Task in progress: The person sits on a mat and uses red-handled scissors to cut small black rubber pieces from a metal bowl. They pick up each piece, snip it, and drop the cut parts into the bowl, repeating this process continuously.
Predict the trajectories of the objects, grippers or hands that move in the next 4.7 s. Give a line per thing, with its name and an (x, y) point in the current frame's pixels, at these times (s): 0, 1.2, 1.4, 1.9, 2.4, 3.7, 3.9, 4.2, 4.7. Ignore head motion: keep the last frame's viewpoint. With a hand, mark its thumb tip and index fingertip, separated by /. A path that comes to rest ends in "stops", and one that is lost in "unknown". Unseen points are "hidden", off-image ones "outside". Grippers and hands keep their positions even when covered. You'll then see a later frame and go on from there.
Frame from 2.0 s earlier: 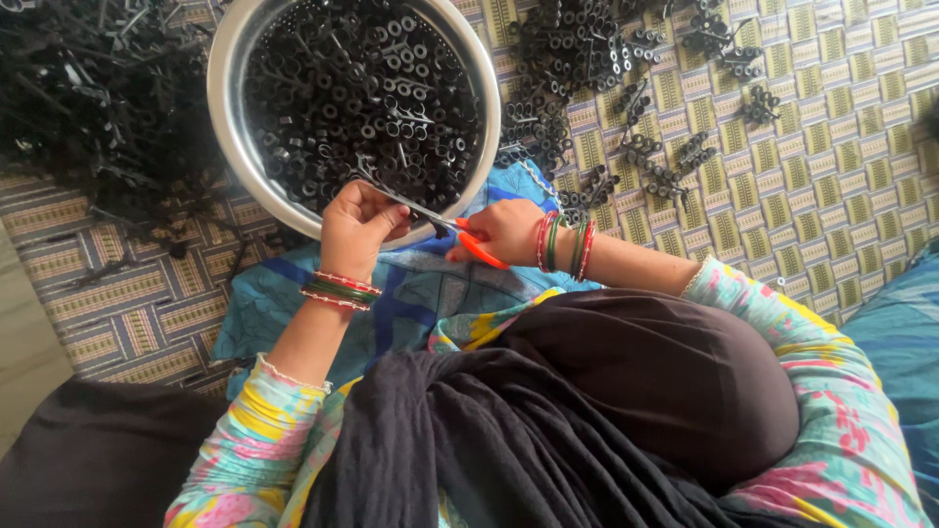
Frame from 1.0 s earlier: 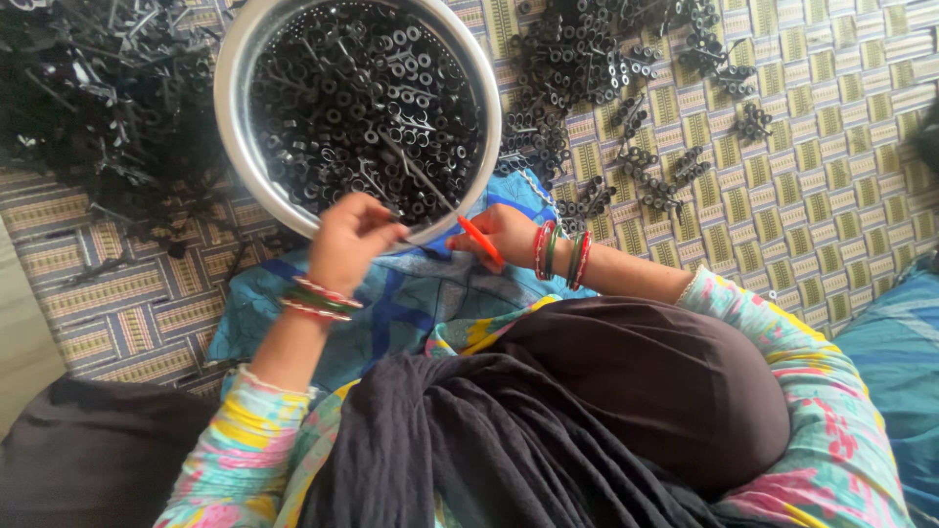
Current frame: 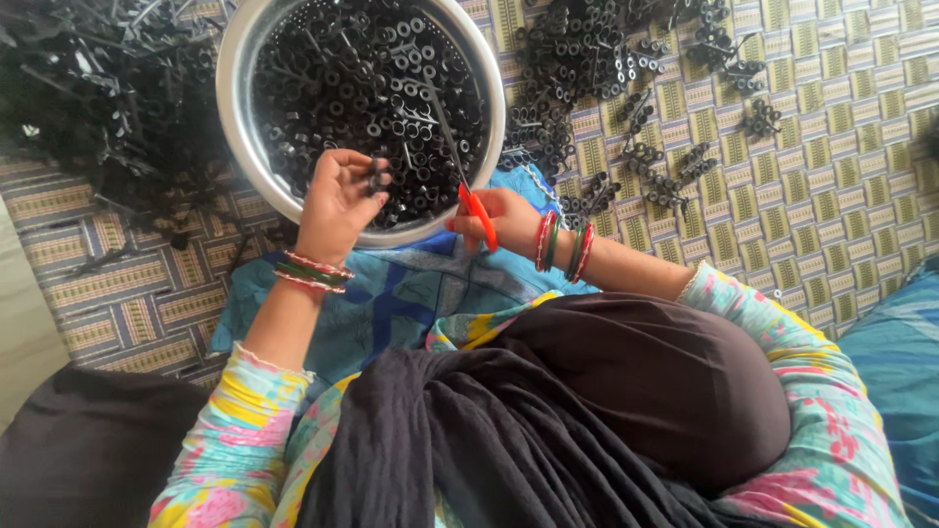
red-handled scissors: (461, 176) (472, 160) (448, 191) (443, 214) (442, 209) (451, 162) (455, 169) (449, 195) (448, 207)
black rubber ring strip: (371, 176) (425, 212) (360, 172) (378, 197) (373, 191) hidden hidden hidden hidden
black rubber ring strip: hidden hidden hidden hidden hidden (371, 150) (368, 156) (370, 168) (383, 180)
left hand: (387, 184)/(377, 146) (431, 213)/(431, 198) (387, 170)/(379, 158) (413, 194)/(397, 174) (401, 192)/(387, 174) (365, 128)/(372, 122) (387, 150)/(373, 129) (402, 166)/(384, 146) (418, 183)/(400, 167)
right hand: (441, 222)/(446, 227) (448, 205)/(459, 206) (446, 231)/(460, 218) (449, 253)/(466, 227) (449, 239)/(467, 203) (439, 201)/(459, 197) (446, 213)/(464, 195) (452, 236)/(469, 203) (448, 233)/(453, 203)

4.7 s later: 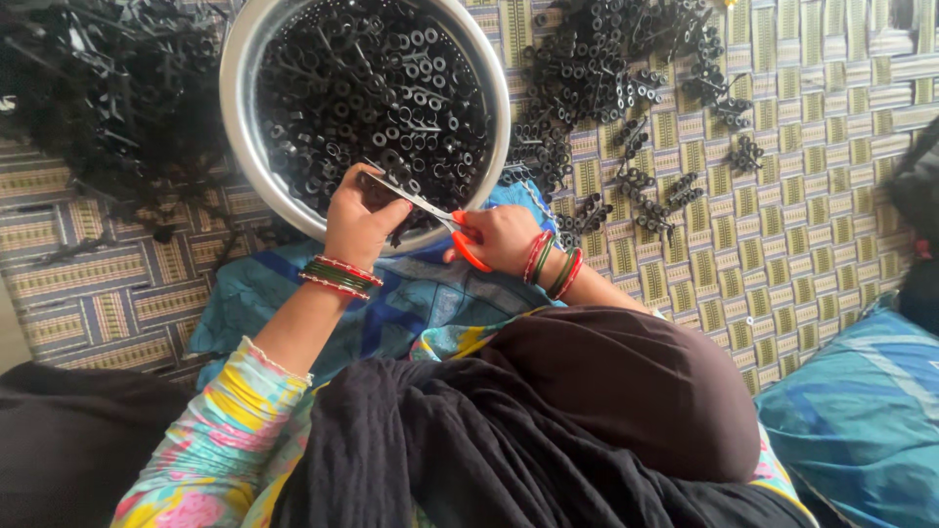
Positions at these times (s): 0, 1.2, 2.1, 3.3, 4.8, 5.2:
red-handled scissors: (445, 219) (452, 199) (440, 224) (440, 222) (455, 192) (446, 210)
black rubber ring strip: (384, 188) (379, 179) (407, 214) (407, 221) hidden hidden
black rubber ring strip: hidden hidden hidden hidden (343, 142) (364, 165)
left hand: (419, 193)/(402, 177) (386, 182)/(387, 173) (417, 208)/(406, 200) (418, 229)/(411, 199) (355, 153)/(311, 90) (387, 177)/(364, 150)
right hand: (443, 245)/(449, 215) (443, 235)/(455, 231) (440, 264)/(455, 245) (437, 260)/(453, 245) (451, 234)/(462, 224) (447, 250)/(471, 230)

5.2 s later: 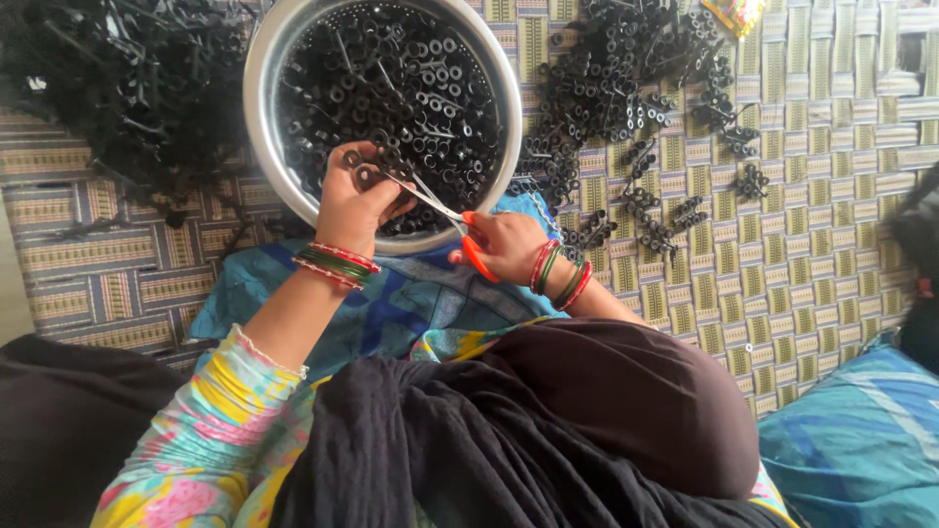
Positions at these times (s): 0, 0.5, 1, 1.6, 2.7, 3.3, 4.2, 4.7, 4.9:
red-handled scissors: (452, 216) (447, 222) (447, 225) (459, 203) (447, 227) (449, 224) (470, 199) (471, 195) (457, 208)
black rubber ring strip: (376, 166) (389, 188) (401, 204) (395, 201) (407, 207) (420, 224) hidden hidden hidden
left hand: (397, 180)/(377, 152) (419, 198)/(405, 184) (422, 217)/(415, 196) (400, 211)/(404, 190) (416, 205)/(405, 197) (423, 230)/(421, 213) (388, 96)/(414, 71) (395, 164)/(394, 158) (409, 187)/(405, 177)
right hand: (450, 256)/(475, 238) (445, 262)/(473, 247) (445, 255)/(465, 245) (452, 232)/(460, 246) (450, 268)/(465, 253) (452, 264)/(447, 243) (460, 227)/(464, 248) (462, 242)/(477, 227) (456, 252)/(475, 223)

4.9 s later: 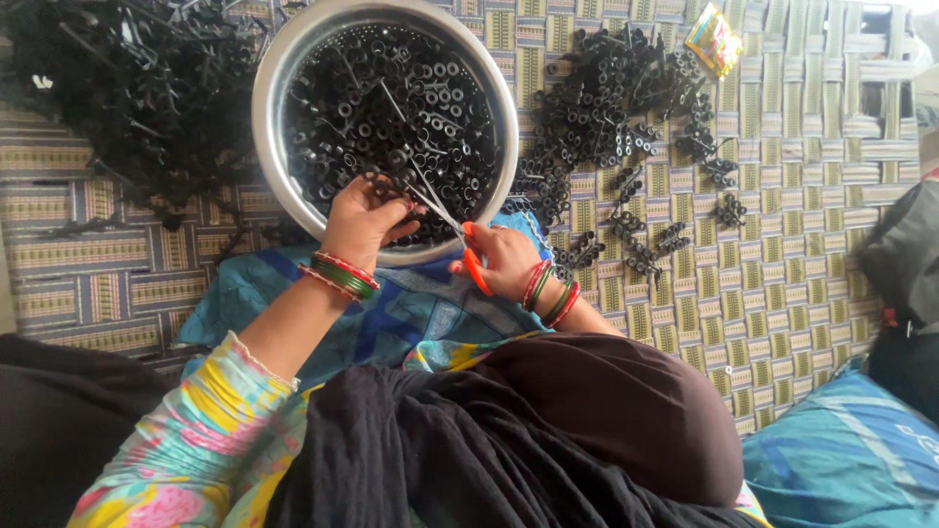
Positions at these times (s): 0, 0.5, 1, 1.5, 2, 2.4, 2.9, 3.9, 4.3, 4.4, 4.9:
red-handled scissors: (452, 223) (448, 239) (447, 241) (446, 237) (454, 225) (446, 236) (445, 233) (466, 216) (466, 214) (467, 210) (452, 214)
black rubber ring strip: (392, 189) (399, 206) (406, 222) (410, 228) (397, 185) (413, 215) (420, 222) hidden hidden hidden hidden
black rubber ring strip: hidden hidden hidden hidden hidden hidden hidden hidden (324, 61) (355, 82) (406, 181)
left hand: (406, 201)/(403, 190) (421, 223)/(411, 209) (427, 238)/(418, 220) (423, 244)/(429, 234) (412, 189)/(405, 182) (421, 212)/(412, 204) (426, 224)/(416, 217) (380, 43)/(332, 25) (355, 76)/(331, 25) (369, 99)/(352, 50) (430, 192)/(421, 181)
right hand: (450, 266)/(469, 239) (446, 275)/(462, 247) (446, 280)/(465, 260) (451, 267)/(457, 261) (449, 265)/(462, 253) (445, 277)/(463, 265) (444, 273)/(457, 265) (454, 243)/(459, 262) (456, 243)/(459, 262) (455, 244)/(462, 254) (445, 254)/(472, 232)

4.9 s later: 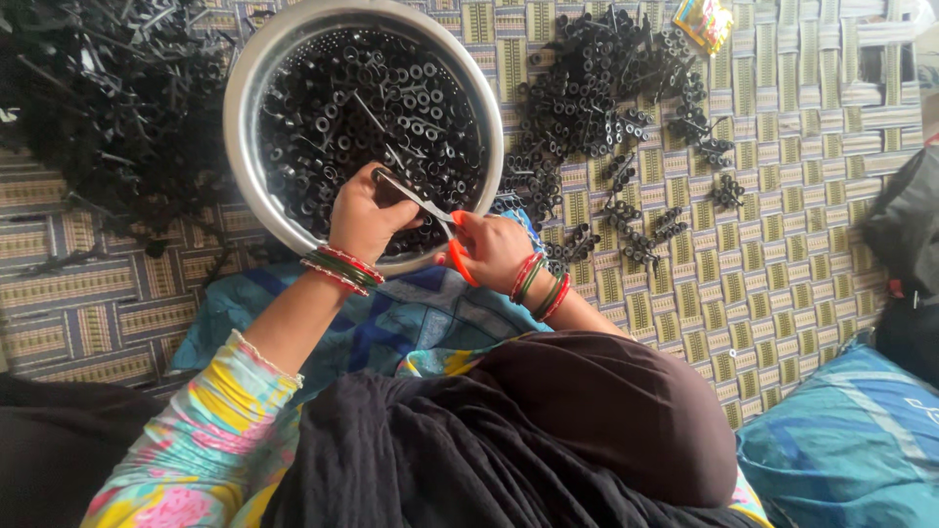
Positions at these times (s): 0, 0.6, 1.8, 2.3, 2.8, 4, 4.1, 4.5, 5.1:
red-handled scissors: (442, 217) (441, 232) (437, 235) (440, 231) (438, 233) (443, 220) (438, 227) stops
black rubber ring strip: (392, 188) (399, 207) (401, 209) (412, 221) (414, 234) hidden hidden hidden hidden
black rubber ring strip: hidden hidden hidden hidden hidden (358, 162) (369, 170) (380, 197) (401, 215)
left hand: (417, 197)/(407, 187) (420, 223)/(413, 204) (410, 210)/(402, 203) (418, 221)/(409, 217) (414, 232)/(409, 224) (376, 176)/(369, 161) (393, 189)/(381, 169) (412, 212)/(398, 196) (415, 237)/(415, 218)
right hand: (437, 258)/(463, 233) (437, 270)/(452, 248) (437, 277)/(457, 265) (438, 271)/(455, 264) (433, 270)/(447, 268) (434, 262)/(452, 248) (435, 268)/(454, 249) (431, 271)/(458, 258) (434, 270)/(450, 247)

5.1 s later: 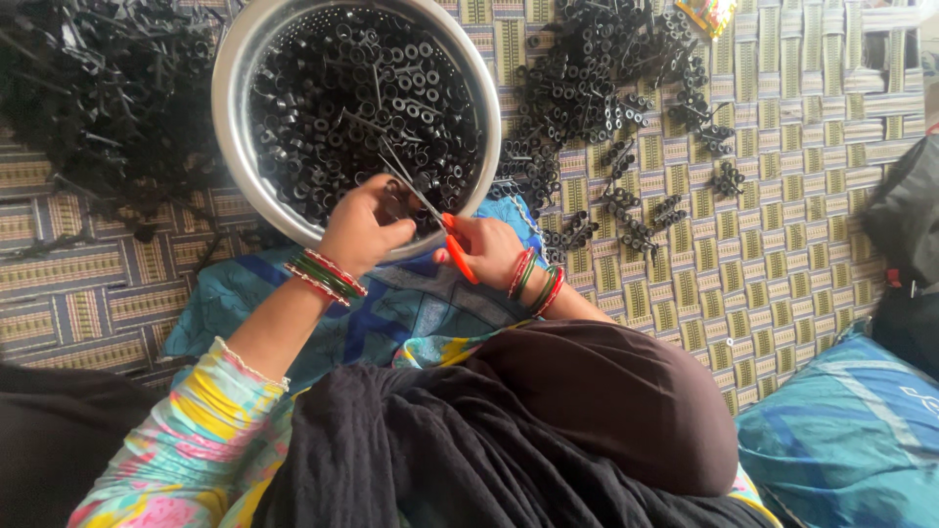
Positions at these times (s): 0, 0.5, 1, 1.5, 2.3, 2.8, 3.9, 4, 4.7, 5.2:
red-handled scissors: (437, 217) (450, 200) (430, 224) (446, 206) (447, 202) (436, 222) (442, 214) (451, 202) (432, 230) (434, 224)
black rubber ring strip: (396, 201) (381, 182) (391, 197) (189, 77) hidden hidden hidden hidden hidden hidden
black rubber ring strip: hidden hidden hidden hidden (354, 151) (379, 189) (380, 212) (384, 194) (384, 195) (399, 202)
left hand: (410, 223)/(411, 204) (389, 189)/(387, 175) (405, 194)/(395, 189) (186, 58)/(219, 65) (371, 151)/(370, 133) (409, 201)/(400, 183) (400, 210)/(403, 197) (395, 200)/(395, 184) (398, 189)/(385, 182) (409, 199)/(399, 190)
right hand: (430, 257)/(446, 234) (427, 223)/(434, 241) (430, 268)/(447, 250) (432, 241)/(441, 249) (435, 246)/(455, 235) (433, 262)/(452, 235) (429, 241)/(442, 254) (435, 228)/(438, 246) (433, 270)/(449, 254) (430, 265)/(449, 259)

